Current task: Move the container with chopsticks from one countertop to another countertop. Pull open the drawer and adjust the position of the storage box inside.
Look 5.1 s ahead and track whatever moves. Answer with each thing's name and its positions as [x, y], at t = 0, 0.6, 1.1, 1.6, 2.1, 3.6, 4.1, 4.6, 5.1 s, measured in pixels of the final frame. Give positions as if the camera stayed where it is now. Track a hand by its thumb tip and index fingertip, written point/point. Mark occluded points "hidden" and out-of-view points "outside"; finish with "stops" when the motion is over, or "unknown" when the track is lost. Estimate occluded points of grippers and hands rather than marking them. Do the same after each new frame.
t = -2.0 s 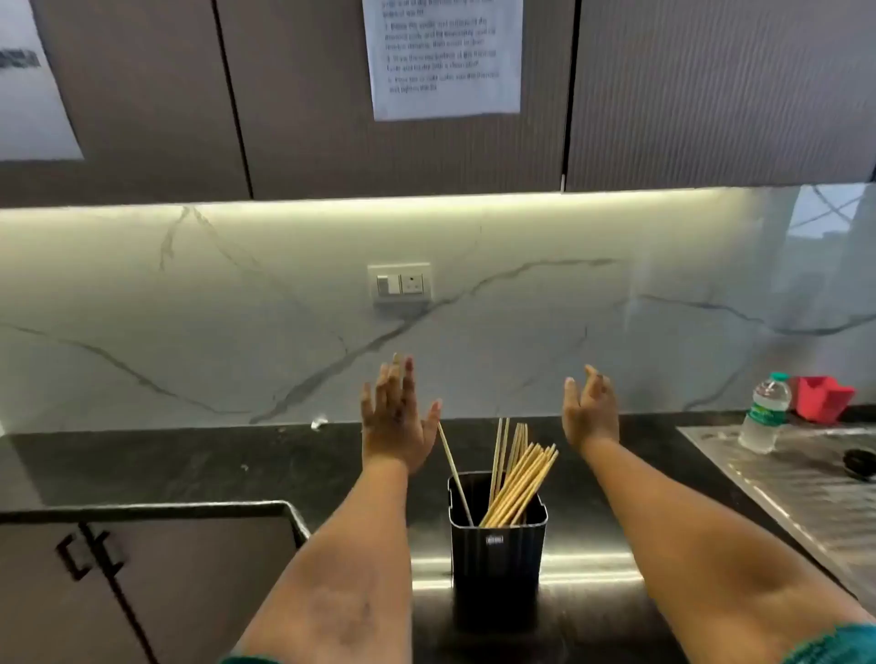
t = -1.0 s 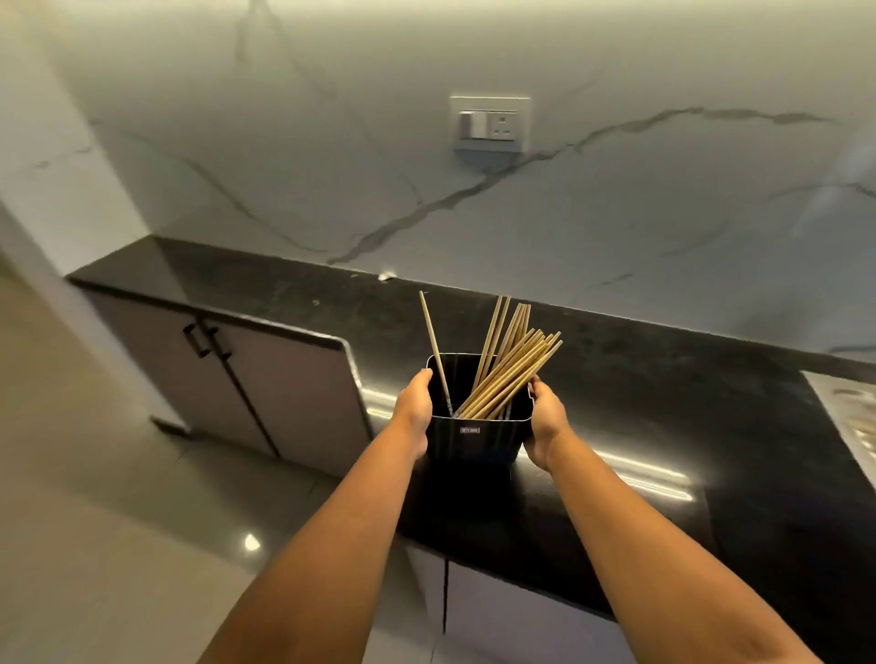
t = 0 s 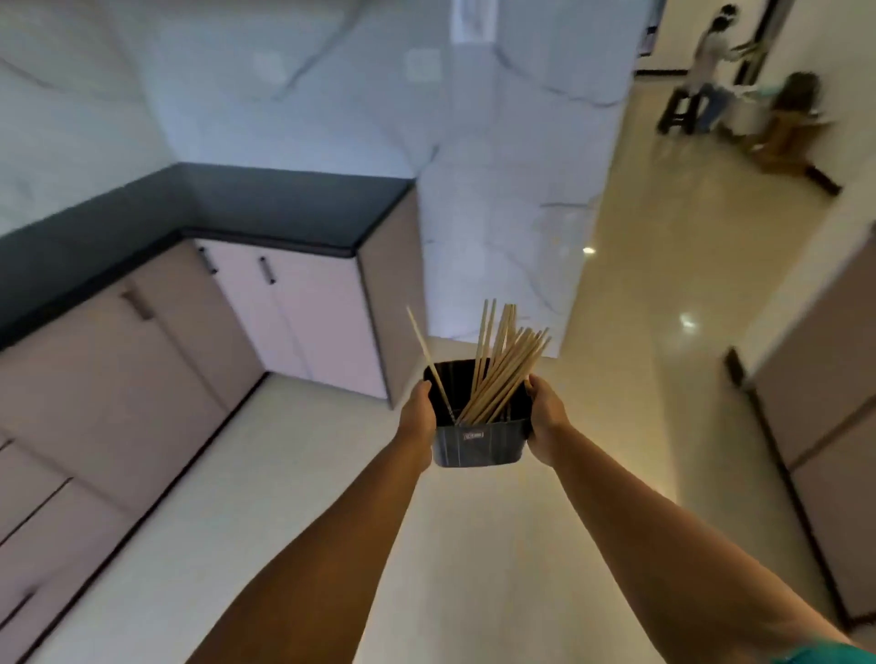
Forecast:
dark ribbed chopstick container: [478, 418] [47, 501] outside outside outside outside stops
left hand: [428, 383]/[439, 388] outside outside outside outside outside outside outside outside
right hand: [525, 380]/[494, 384] [62, 428]/[35, 453] outside outside outside outside outside outside outside

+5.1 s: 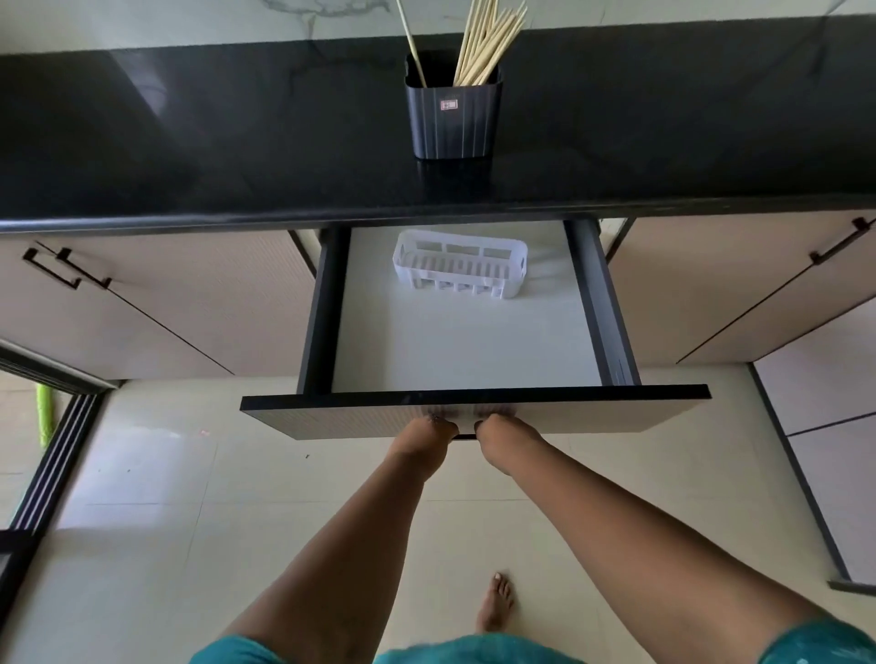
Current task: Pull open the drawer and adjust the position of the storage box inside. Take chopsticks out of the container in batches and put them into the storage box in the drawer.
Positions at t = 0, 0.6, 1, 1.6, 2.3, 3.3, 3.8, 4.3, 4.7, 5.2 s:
kitchen drawer with black handle: [468, 329] [471, 371] [467, 368] [464, 360] stops
white slotted storage box: [460, 263] [460, 263] [460, 263] [460, 263] [462, 313] [461, 352] stops
left hand: [443, 443]/[443, 452] [435, 528]/[444, 524] [446, 544]/[449, 523] [429, 472]/[414, 439] [424, 325]/[394, 307] [391, 362]/[386, 346] [388, 365]/[387, 357] [401, 303]/[379, 287] [456, 75]/[453, 71] [465, 70]/[451, 46]
right hand: [503, 445]/[491, 440] [499, 530]/[490, 519] [479, 554]/[489, 525] [453, 465]/[469, 453] [508, 326]/[526, 314] [531, 348]/[531, 335] [536, 352]/[537, 345] [534, 302]/[548, 293] [487, 92]/[488, 106] [490, 40]/[509, 56]

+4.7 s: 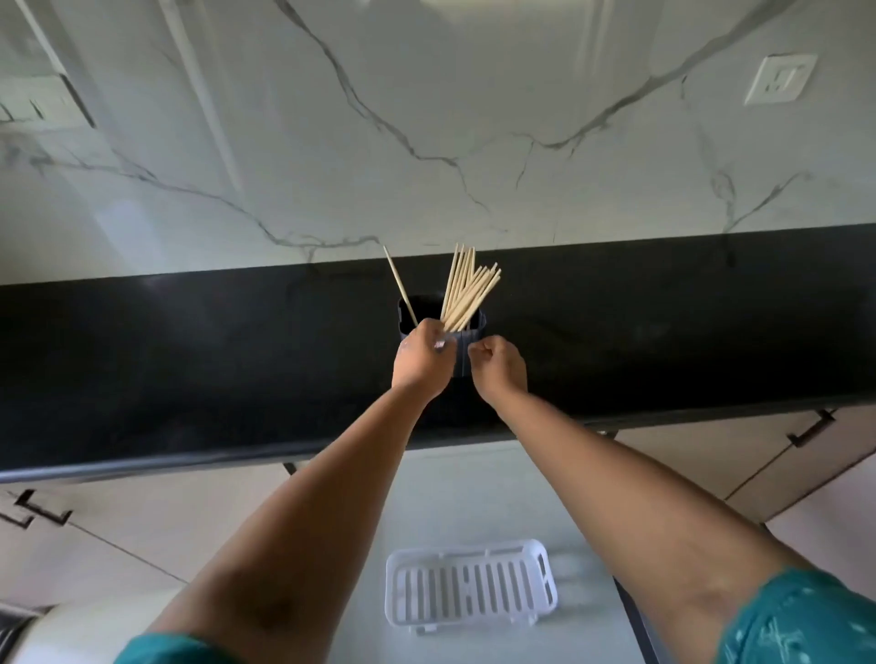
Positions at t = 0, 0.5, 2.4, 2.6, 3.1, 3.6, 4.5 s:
bundle of wooden chopsticks: hidden [476, 292] [452, 524] [475, 566] [452, 603] [454, 603] [462, 606]
left hand: [448, 339]/[444, 331] [452, 317]/[438, 296] [438, 507]/[449, 504] [362, 537]/[374, 529] [384, 610]/[390, 611] [384, 610]/[394, 602] [442, 638]/[428, 582]
right hand: [475, 345]/[477, 351] [471, 290]/[487, 296] [517, 549]/[500, 534] [545, 574]/[527, 551] [526, 582]/[504, 563] [519, 588]/[503, 584] [481, 610]/[501, 603]

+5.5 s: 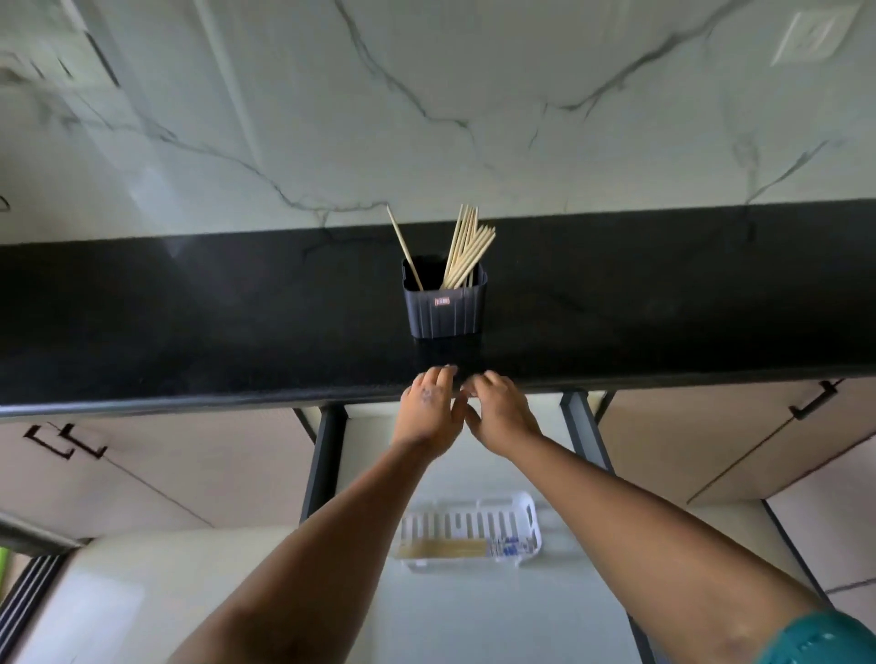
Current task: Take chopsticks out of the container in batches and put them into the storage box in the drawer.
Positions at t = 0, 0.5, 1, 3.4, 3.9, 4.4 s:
bundle of wooden chopsticks: hidden hidden [475, 254] [443, 307] [446, 489] [455, 520]
left hand: [465, 383]/[452, 358] [455, 271]/[448, 256] [454, 272]/[446, 256] unknown
right hand: [465, 399]/[466, 387] [473, 253]/[485, 265] [476, 242]/[483, 251] [483, 336]/[485, 296] [501, 511]/[490, 505] [514, 519]/[498, 504]

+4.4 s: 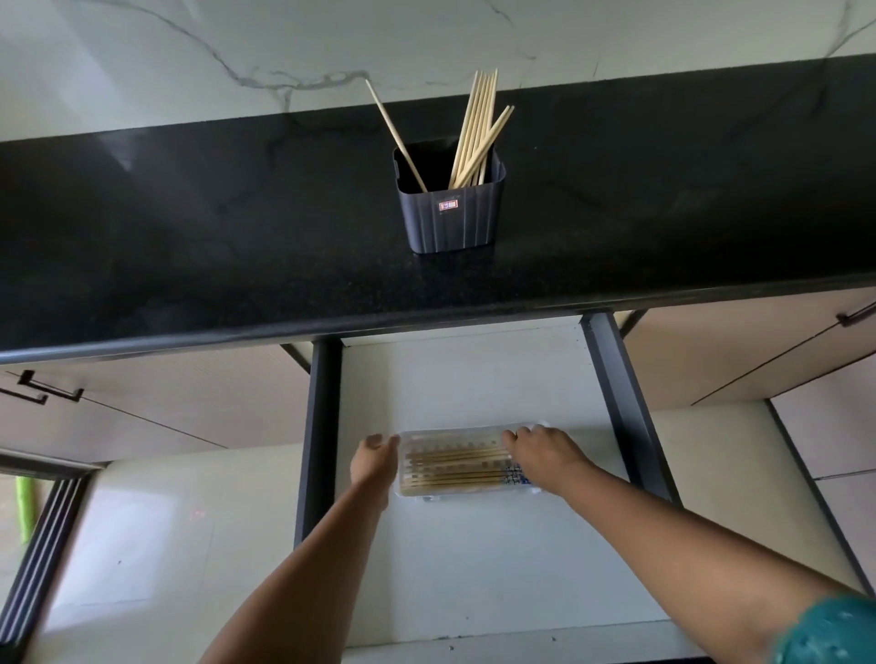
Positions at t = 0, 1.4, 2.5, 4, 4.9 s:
bundle of wooden chopsticks: [468, 453] [474, 459] [472, 460] [477, 477] hidden
left hand: [393, 443]/[396, 449] [468, 492]/[461, 448] [446, 492]/[429, 436] [457, 247]/[440, 230] [446, 170]/[425, 149]
right hand: [532, 451]/[515, 435] [498, 464]/[498, 447] [513, 452]/[505, 433] [466, 251]/[467, 246] [475, 117]/[488, 131]

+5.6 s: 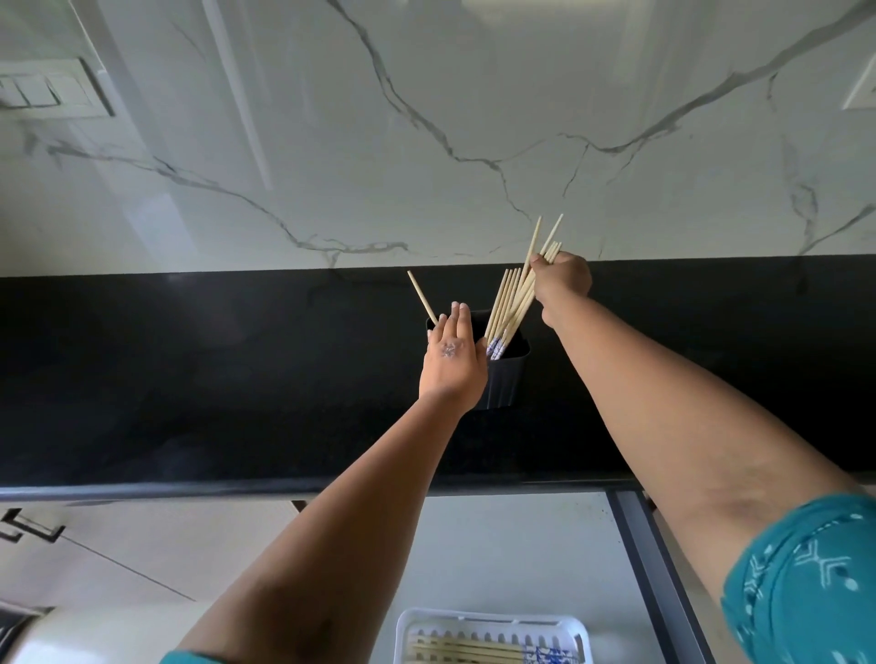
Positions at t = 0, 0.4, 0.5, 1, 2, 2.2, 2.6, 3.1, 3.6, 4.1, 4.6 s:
bundle of wooden chopsticks: [521, 297] [530, 256] [533, 248] [474, 516] [471, 633] [490, 636] [488, 645] [489, 645] [488, 648] [490, 646] hidden
left hand: [480, 336]/[459, 303] [539, 305]/[488, 260] unknown
right hand: [535, 256]/[531, 267] [532, 213]/[533, 241] [520, 241]/[525, 270] [611, 488]/[576, 479] [559, 662]/[535, 636] outside/[556, 643] outside outside/[528, 627] outside/[516, 645] outside [492, 618]/[494, 601]

